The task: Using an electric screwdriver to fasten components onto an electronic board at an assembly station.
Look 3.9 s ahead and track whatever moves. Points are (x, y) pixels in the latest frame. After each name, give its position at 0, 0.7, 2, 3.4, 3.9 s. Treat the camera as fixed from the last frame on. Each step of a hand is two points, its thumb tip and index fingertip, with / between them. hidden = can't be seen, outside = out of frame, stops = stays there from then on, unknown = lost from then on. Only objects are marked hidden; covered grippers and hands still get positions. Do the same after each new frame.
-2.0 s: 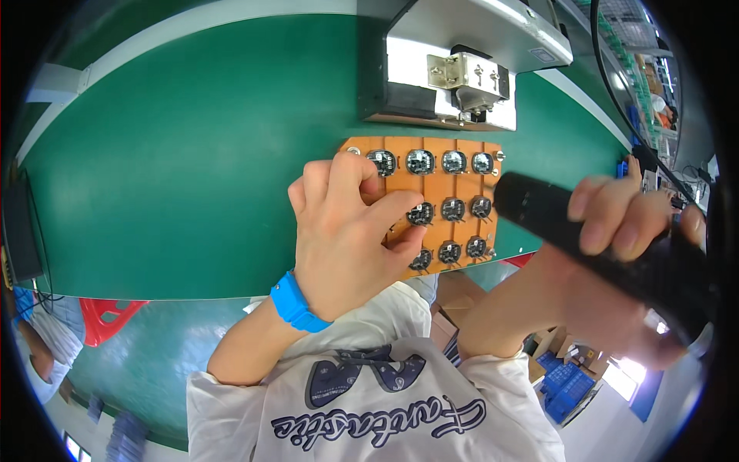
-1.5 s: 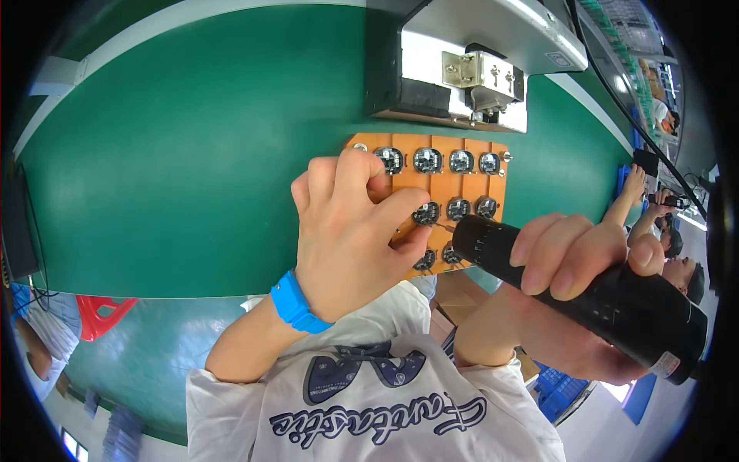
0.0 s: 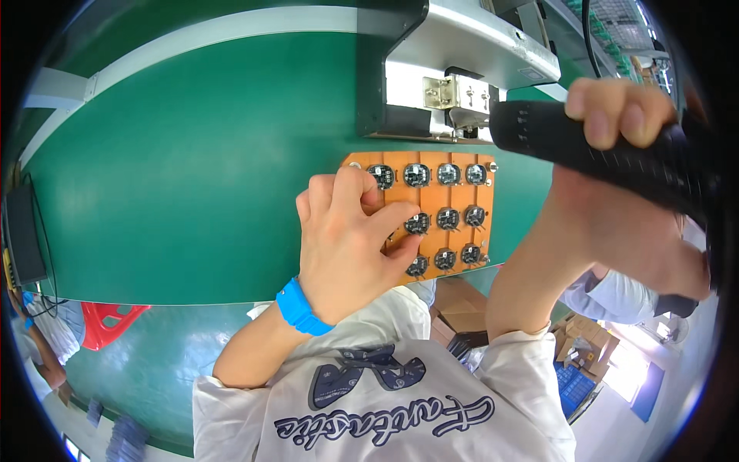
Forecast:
black electric screwdriver: (606, 150) (593, 233) (586, 240) (593, 266) (598, 271)
left hand: (401, 241)/(409, 215) (422, 235)/(429, 205) (429, 231)/(437, 208) (429, 225)/(436, 207) (434, 233)/(447, 219)
right hand: (664, 343)/(653, 178) (662, 316)/(626, 161) (627, 350)/(600, 196) (657, 342)/(641, 221) (664, 346)/(660, 233)

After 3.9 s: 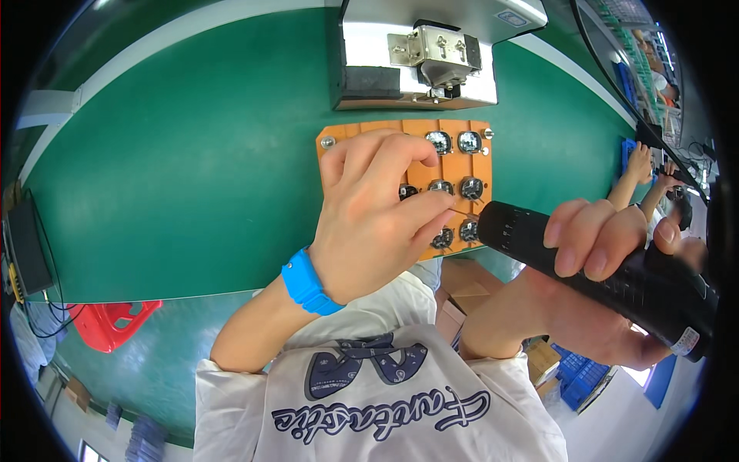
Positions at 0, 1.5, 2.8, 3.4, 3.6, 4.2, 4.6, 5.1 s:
black electric screwdriver: (603, 268) (579, 260) (630, 226) (622, 233) (625, 232) (622, 214) (617, 206) (654, 199)
left hand: (430, 220)/(442, 206) (413, 216)/(434, 195) (440, 216)/(458, 183) (454, 211)/(459, 201) (453, 208)/(456, 202) (445, 203)/(447, 198) (446, 203)/(446, 198) (455, 208)/(454, 200)
right hand: (670, 355)/(673, 233) (620, 382)/(611, 215) (677, 331)/(671, 172) (669, 327)/(670, 186) (668, 341)/(674, 185) (648, 342)/(648, 160) (650, 344)/(618, 151) (703, 298)/(691, 138)

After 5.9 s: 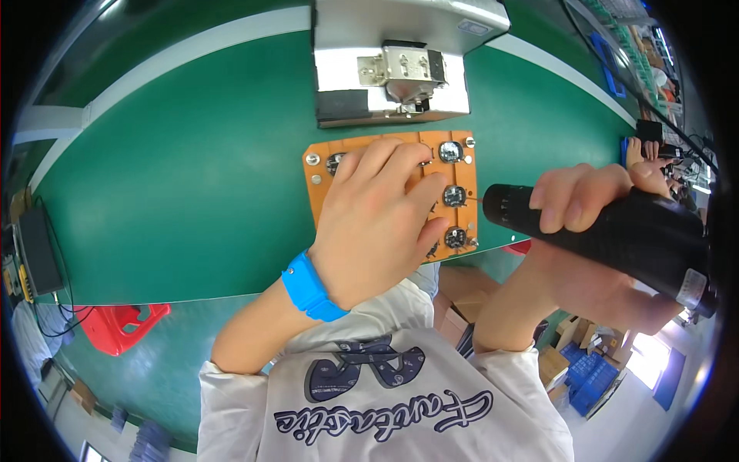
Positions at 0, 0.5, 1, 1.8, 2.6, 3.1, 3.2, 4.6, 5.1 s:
black electric screwdriver: (610, 231) (588, 225) (602, 246) (589, 236) (585, 224) (579, 241) (580, 243) (481, 338) (467, 329)
left hand: (433, 221)/(441, 186) (435, 215)/(432, 197) (439, 221)/(453, 205) (431, 225)/(441, 197) (434, 217)/(437, 200) (432, 215)/(439, 200) (433, 215)/(443, 200) (358, 272)/(357, 254) (359, 273)/(356, 260)
right hand: (668, 346)/(638, 150) (664, 317)/(614, 137) (662, 344)/(652, 168) (641, 334)/(615, 167) (642, 322)/(602, 150) (605, 365)/(587, 198) (615, 342)/(579, 178) (527, 433)/(533, 325) (504, 448)/(505, 294)

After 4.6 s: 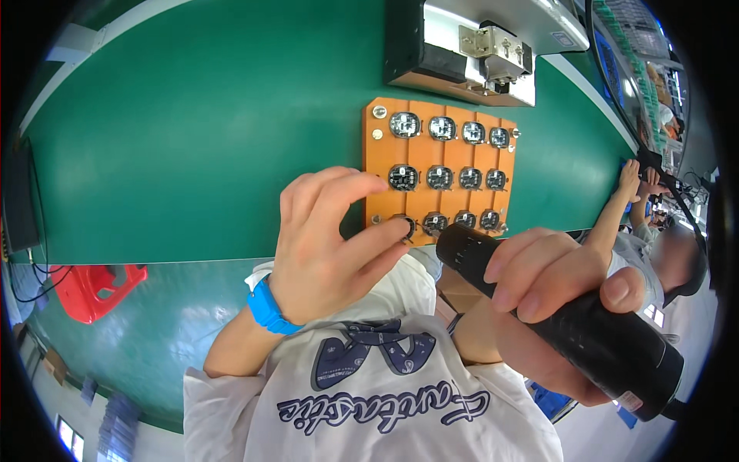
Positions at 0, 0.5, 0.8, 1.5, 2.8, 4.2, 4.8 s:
black electric screwdriver: (566, 314) (553, 306) (546, 309) (591, 282) (543, 309) (642, 79) (637, 245)
left hand: (385, 249)/(393, 228) (387, 249)/(391, 235) (387, 249)/(390, 237) (385, 249)/(390, 233) (384, 241)/(394, 215) (383, 243)/(392, 220) (367, 245)/(371, 218)
right hand: (595, 401)/(626, 295) (572, 420)/(608, 268) (553, 435)/(572, 284) (630, 401)/(643, 252) (573, 422)/(597, 264) unknown

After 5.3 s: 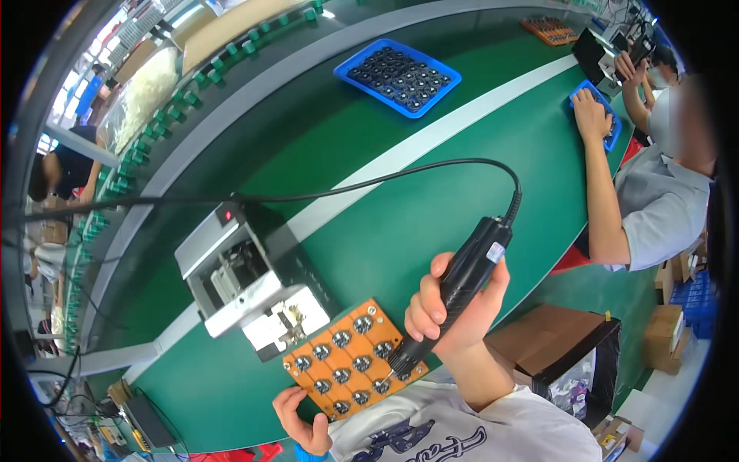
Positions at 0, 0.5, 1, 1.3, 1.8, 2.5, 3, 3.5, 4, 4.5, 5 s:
black electric screwdriver: (455, 293) (455, 288) (468, 280) (478, 271) (490, 263) (458, 422) (448, 435) (410, 436) (400, 434) (388, 440) (375, 461)
left hand: (323, 415)/(302, 394) (317, 421)/(289, 398) (329, 424)/(298, 401) (337, 424)/(305, 401) (343, 437)/(309, 413) (355, 428)/(335, 407) (357, 414)/(339, 400) (373, 412)/(355, 398) (378, 402)/(363, 391) stops
right hand: (505, 254)/(436, 267) (498, 263)/(437, 271) (510, 258)/(452, 259) (518, 248)/(459, 250) (528, 229)/(467, 230) (525, 439)/(459, 405) outside/(452, 456) outside/(399, 430) outside/(382, 436) outside/(366, 431) outside

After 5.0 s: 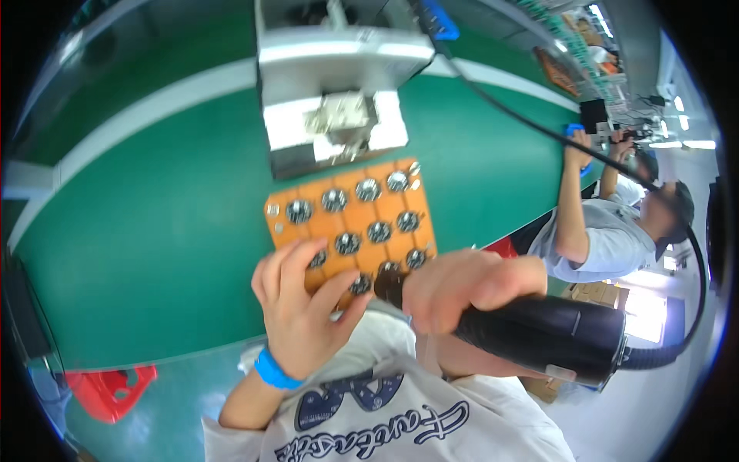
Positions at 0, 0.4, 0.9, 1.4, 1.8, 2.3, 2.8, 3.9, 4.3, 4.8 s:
black electric screwdriver: (508, 323) (581, 210) (546, 59) (512, 357) (470, 350) (461, 333) (455, 356) (529, 303) (519, 295) (518, 301)
left hand: (355, 298)/(350, 278) (356, 304)/(354, 283) (352, 301)/(349, 280) (358, 293)/(355, 273) (356, 297)/(352, 278) (359, 295)/(355, 273) (355, 293)/(355, 274) (375, 292)/(372, 269) stops
right hand: (578, 406)/(533, 304) (697, 300)/(634, 94) (706, 236)/outside (572, 447)/(577, 343) (536, 436)/(510, 327) (521, 398)/(489, 304) (458, 372)/(456, 336) (600, 380)/(569, 251) (584, 371)/(538, 246) (577, 372)/(513, 249)

